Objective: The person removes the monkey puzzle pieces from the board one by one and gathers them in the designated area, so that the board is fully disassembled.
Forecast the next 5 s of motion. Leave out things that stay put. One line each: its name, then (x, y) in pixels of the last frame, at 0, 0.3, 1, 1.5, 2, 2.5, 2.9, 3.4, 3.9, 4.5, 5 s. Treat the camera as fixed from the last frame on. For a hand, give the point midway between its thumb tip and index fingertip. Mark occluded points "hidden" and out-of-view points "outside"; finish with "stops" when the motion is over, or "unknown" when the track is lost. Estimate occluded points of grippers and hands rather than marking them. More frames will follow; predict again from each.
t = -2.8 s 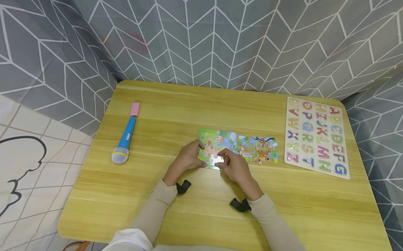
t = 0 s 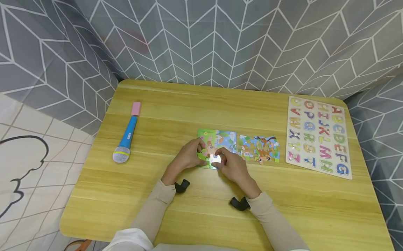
green flowered corner puzzle piece: (205, 160) (205, 160) (204, 158) (203, 156) (203, 158) (222, 163) (241, 163) (245, 164) (243, 164) hidden hidden
right hand: (212, 160) (212, 160) (203, 156) (201, 156) (200, 161) (224, 162) (243, 158) (245, 158) (245, 156) (232, 158) (223, 157)

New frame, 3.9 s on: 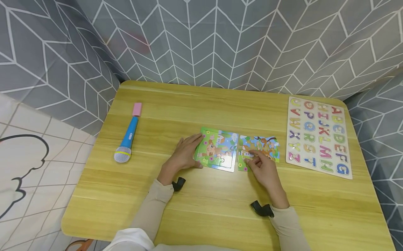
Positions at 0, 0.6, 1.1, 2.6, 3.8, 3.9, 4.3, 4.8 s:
right hand: (246, 156) (232, 158) (224, 157) (224, 160) (215, 159) (214, 160) stops

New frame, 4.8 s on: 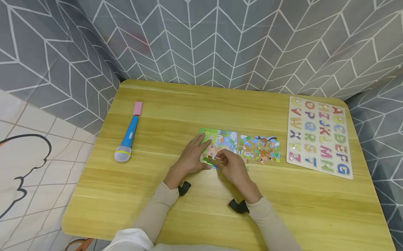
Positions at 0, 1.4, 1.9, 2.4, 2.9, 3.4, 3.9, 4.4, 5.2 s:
green edge puzzle piece: (212, 161) (258, 166) (262, 167) (261, 167) (261, 167) (260, 167) (264, 168) stops
right hand: (214, 162) (263, 159) (267, 162) (268, 162) (268, 163) (263, 160) (229, 160) (224, 162) (225, 161)

